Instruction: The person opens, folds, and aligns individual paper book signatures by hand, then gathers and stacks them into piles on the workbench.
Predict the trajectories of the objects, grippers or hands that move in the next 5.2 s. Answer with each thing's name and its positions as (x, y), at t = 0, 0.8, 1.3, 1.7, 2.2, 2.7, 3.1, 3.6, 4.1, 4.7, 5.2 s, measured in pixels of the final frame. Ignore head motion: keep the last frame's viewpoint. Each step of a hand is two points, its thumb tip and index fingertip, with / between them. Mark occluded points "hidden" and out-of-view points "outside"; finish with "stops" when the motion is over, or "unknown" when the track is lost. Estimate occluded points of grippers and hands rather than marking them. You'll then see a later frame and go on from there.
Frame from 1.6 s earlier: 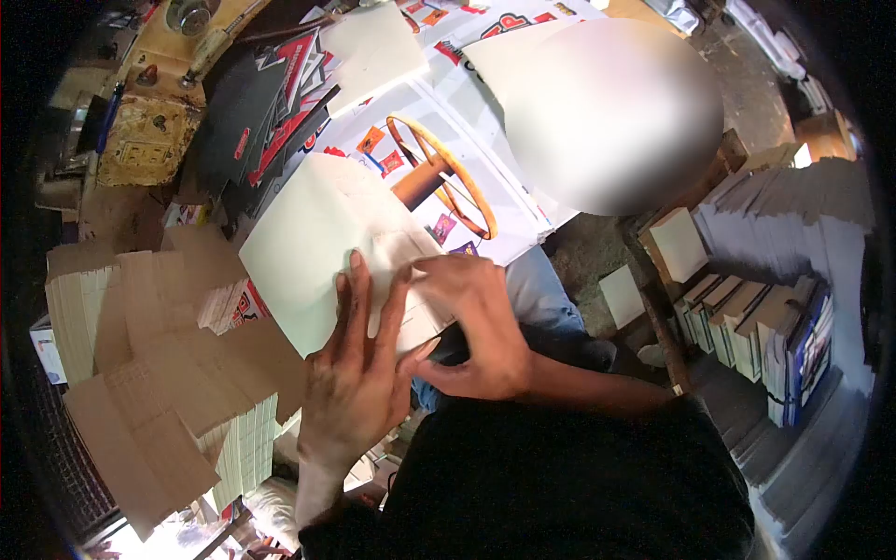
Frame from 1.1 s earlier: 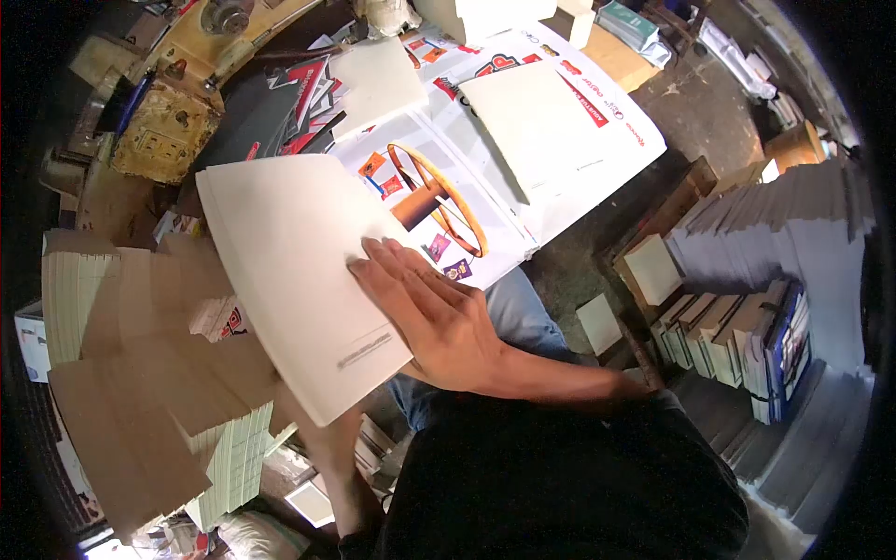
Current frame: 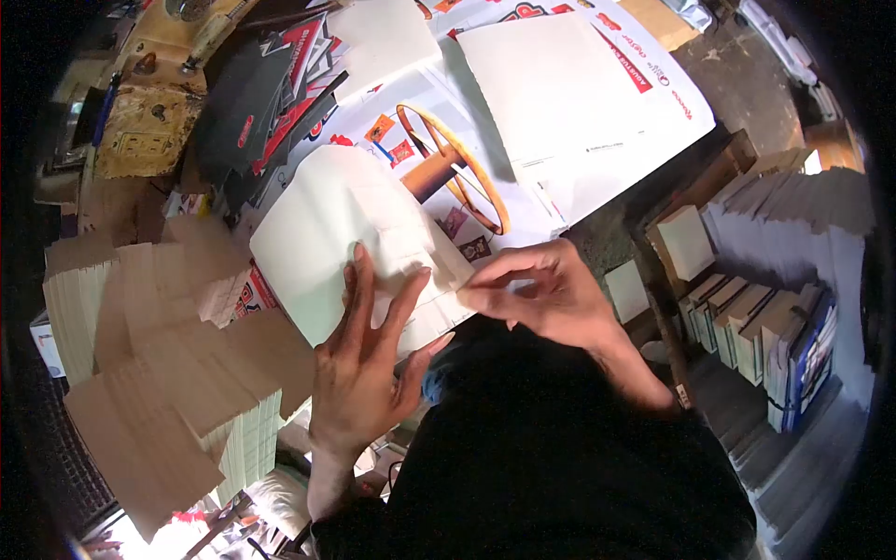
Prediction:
cream book block: (339, 252) (301, 297) (554, 95) (549, 94) (549, 94) (549, 94) (549, 94) (549, 94) hidden hidden hidden
cream book block: hidden hidden (341, 262) (343, 247) (343, 249) (342, 250) (337, 256) (318, 279) (552, 90) (520, 97) (520, 97)
cream book block: hidden hidden hidden hidden hidden hidden hidden hidden (348, 266) (273, 286) (494, 125)
left hand: (432, 345)/(424, 270) (274, 435)/(266, 444) (459, 327)/(437, 261) (442, 336)/(426, 262) (433, 340)/(420, 262) (437, 339)/(418, 261) (436, 338)/(418, 263) (304, 402)/(253, 380) (427, 324)/(345, 268) (279, 372)/(240, 336) (391, 310)/(320, 236)
right hand: (478, 295)/(472, 286) (419, 307)/(379, 280) (532, 177)/(526, 201) (470, 306)/(465, 293) (470, 316)/(458, 296) (479, 319)/(458, 297) (456, 333)/(445, 271) (424, 329)/(396, 276) (584, 154)/(570, 143) (465, 284)/(458, 316) (549, 189)/(539, 173)

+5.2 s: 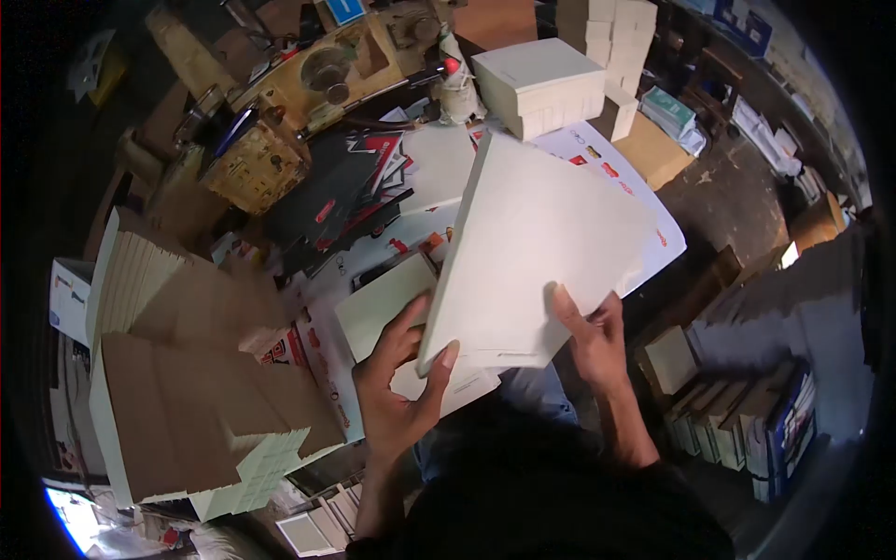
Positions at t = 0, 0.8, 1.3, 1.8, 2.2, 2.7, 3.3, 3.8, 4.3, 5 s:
cream book block: (529, 252) (502, 346) (551, 237) hidden hidden hidden hidden hidden hidden hidden
thick stack of cream book blocks: hidden hidden (560, 255) (575, 237) (599, 300) (572, 235) (571, 229) (570, 249) (560, 242) (571, 230)
left hand: (453, 354)/(420, 297) (462, 374)/(416, 326) (511, 199)/(509, 208) (558, 211)/(520, 212) (589, 256)/(564, 250) (553, 271)/(512, 195) (459, 197)/(487, 174) (495, 209)/(478, 182) (564, 276)/(495, 197) (547, 269)/(505, 205)
right hand: (555, 293)/(549, 284) (515, 354)/(522, 329) (593, 231)/(617, 203) (614, 218)/(621, 215) (619, 310)/(621, 305) (587, 289)/(600, 241) (581, 268)/(613, 222) (575, 301)/(597, 239) (587, 272)/(597, 213) (596, 267)/(611, 217)

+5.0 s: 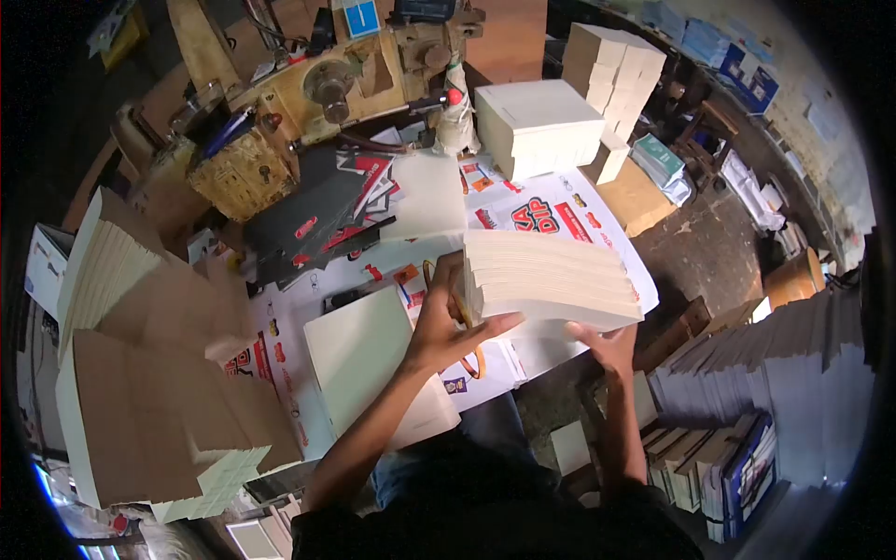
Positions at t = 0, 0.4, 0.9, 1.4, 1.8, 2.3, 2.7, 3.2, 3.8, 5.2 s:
thick stack of cream book blocks: (549, 284) (551, 276) (592, 267) (609, 267) stops
cream book block: (371, 364) (371, 364) (371, 364) (371, 364) (371, 364) (368, 362) (368, 361) (368, 362) (370, 360) (475, 330)
left hand: (521, 323)/(487, 253) (525, 323)/(500, 265) (583, 274)/(537, 242) (458, 440)/(444, 387) (445, 431)/(444, 390) (429, 434)/(438, 395) (428, 434)/(439, 395) (424, 437)/(441, 394) (429, 434)/(435, 388) (412, 413)/(404, 368)
right hand: (568, 323)/(589, 274) (559, 315)/(571, 282) (619, 278)/(619, 266) (630, 263)/(649, 260) (569, 321)/(572, 309) (454, 425)/(453, 400) (452, 426)/(450, 399) (452, 428)/(454, 397) (433, 435)/(454, 397) (476, 373)/(473, 373)

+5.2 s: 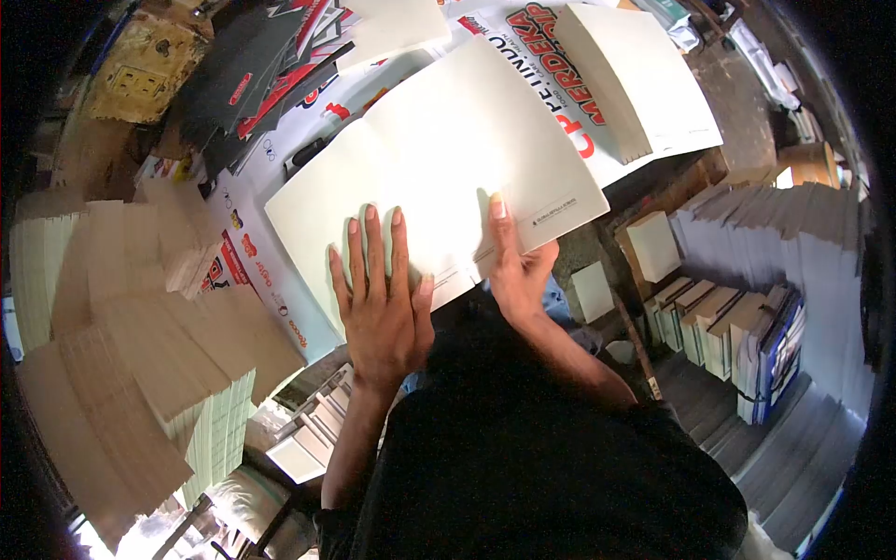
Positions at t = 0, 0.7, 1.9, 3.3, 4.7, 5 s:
cream book block: (483, 154) (488, 158) (515, 129) stops
cream book block: (350, 231) (350, 231) (359, 223) (352, 225) (449, 209) (444, 167)
left hand: (418, 276)/(395, 215) (438, 261)/(415, 199) (450, 308)/(447, 252) (449, 313)/(448, 253) (366, 347)/(388, 326) (395, 332)/(392, 320)
right hand: (497, 206)/(491, 208) (504, 199)/(498, 200) (489, 275)/(484, 269) (472, 293)/(474, 280) (473, 309)/(482, 260) (485, 251)/(479, 226)

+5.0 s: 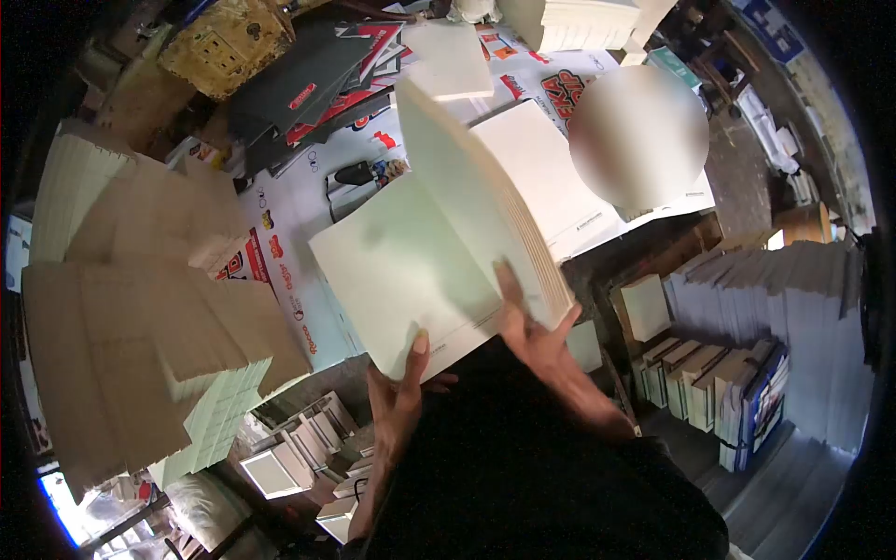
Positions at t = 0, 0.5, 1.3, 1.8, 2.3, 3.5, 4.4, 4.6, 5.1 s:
cream book block: (483, 203) (517, 196) (533, 184) (534, 189) (534, 189) (534, 189) (534, 189) (534, 189) hidden
cream book block: (399, 280) (391, 287) (386, 296) (386, 276) (371, 276) (344, 283) (456, 239) (479, 227) (541, 185)
left hand: (419, 341)/(411, 336) (403, 365)/(392, 351) (364, 377)/(359, 384) (462, 353)/(444, 300) unknown
right hand: (509, 278)/(508, 256) (533, 246)/(536, 246) (595, 216)/(565, 240) (481, 316)/(472, 304) (455, 347)/(440, 310) (446, 343)/(450, 300) (473, 323)/(475, 287) (481, 298)/(482, 285) (548, 261)/(526, 316)

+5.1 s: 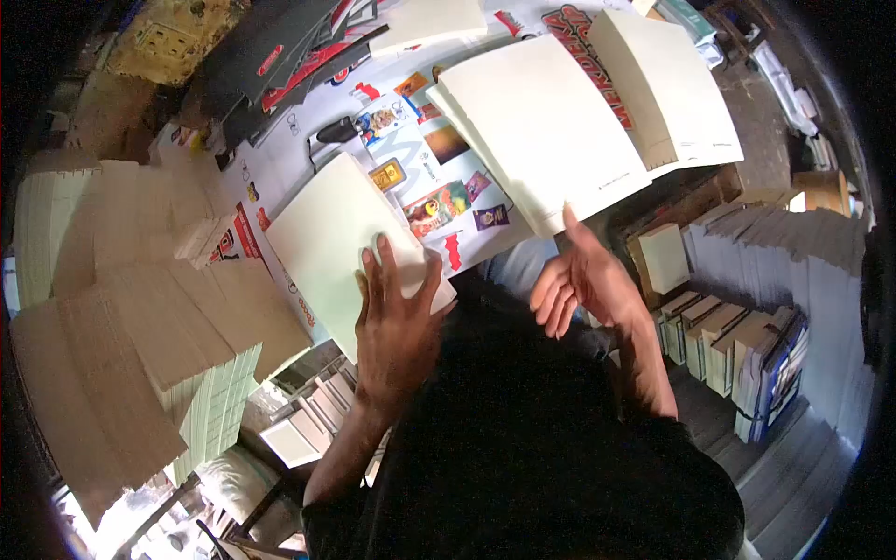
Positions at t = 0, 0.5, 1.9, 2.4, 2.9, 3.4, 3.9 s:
cream book block: (546, 129) (531, 139) stops
cream book block: (347, 249) (325, 248) (338, 243) (339, 254) (345, 248) (502, 143) (578, 91)
cream book block: hidden hidden hidden hidden (353, 309) (386, 281) (377, 298)
left hand: (453, 309)/(432, 252) (414, 324)/(406, 267) (411, 312)/(384, 255) (344, 353)/(345, 337) (337, 331)/(353, 306) (373, 329)/(392, 337) (361, 345)/(373, 334)
right hand: (559, 218)/(535, 280) (432, 300)/(421, 286) (431, 308)/(432, 261) (422, 310)/(385, 283) (424, 309)/(395, 267) (595, 200)/(566, 201) (667, 158)/(628, 159)

